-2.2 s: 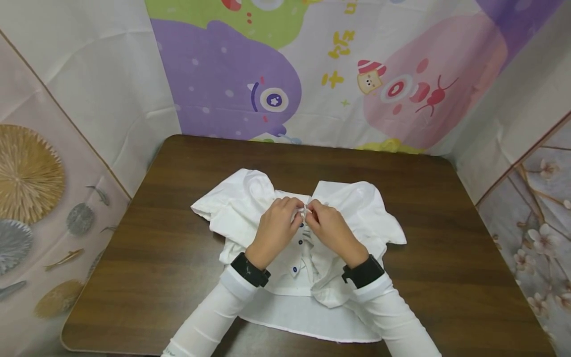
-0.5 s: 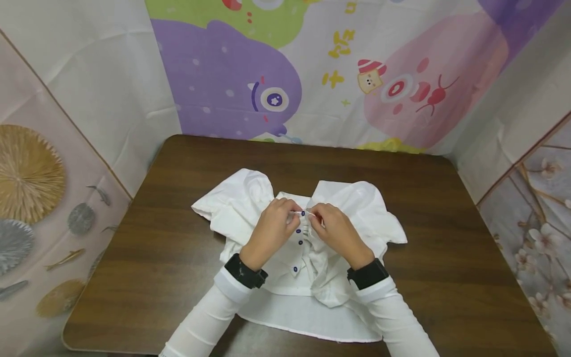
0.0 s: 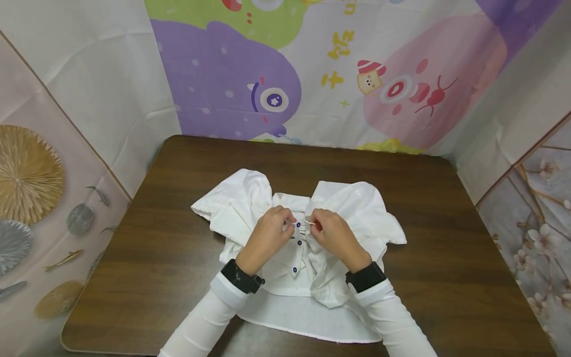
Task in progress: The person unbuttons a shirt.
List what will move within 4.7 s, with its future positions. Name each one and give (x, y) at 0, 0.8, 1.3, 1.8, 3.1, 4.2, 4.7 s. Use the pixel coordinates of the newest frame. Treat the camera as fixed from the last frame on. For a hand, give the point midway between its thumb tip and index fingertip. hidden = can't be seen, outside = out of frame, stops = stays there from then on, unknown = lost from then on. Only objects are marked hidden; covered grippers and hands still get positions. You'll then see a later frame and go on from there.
white short-sleeved button-up shirt: (301, 256) (298, 259) (298, 259) (299, 259) (299, 257) (299, 255) (300, 243)
left hand: (288, 222) (281, 237) (279, 240) (279, 233) (276, 206) (266, 199) (271, 162)
right hand: (310, 223) (297, 241) (296, 242) (299, 237) (298, 209) (311, 198) (323, 164)

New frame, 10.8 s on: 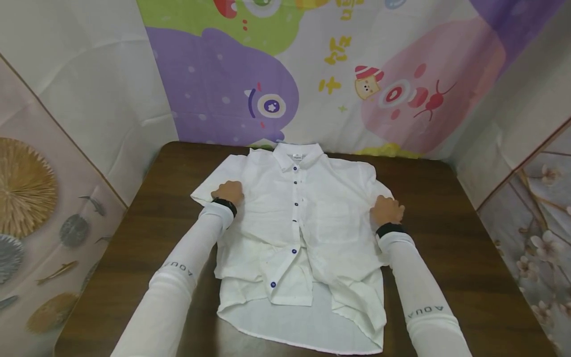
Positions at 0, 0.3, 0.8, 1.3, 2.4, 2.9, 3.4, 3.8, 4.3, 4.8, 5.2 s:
left hand: (238, 193) (236, 192) (238, 192) (263, 205) (246, 268) (222, 256) (222, 285) (256, 250) (304, 233) (303, 232) (302, 226)
right hand: (370, 205) (373, 204) (373, 210) (358, 214) (272, 261) (285, 247) (284, 277) (318, 261) (331, 302) (300, 325) (310, 300)

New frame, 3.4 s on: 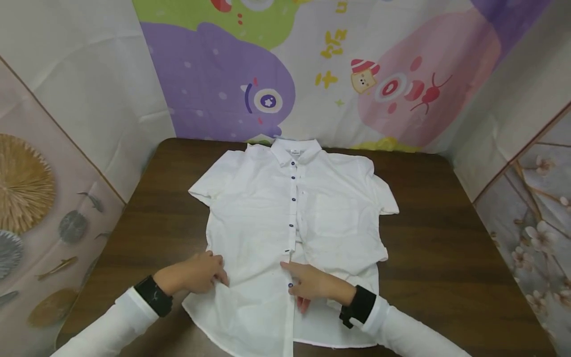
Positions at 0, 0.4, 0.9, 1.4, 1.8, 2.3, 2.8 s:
left hand: (221, 279) (254, 244) (302, 227) (301, 226) (300, 220) (269, 235) (258, 220)
right hand: (282, 270) (315, 254) (328, 294) (298, 317) (308, 292) (322, 260) (324, 248)

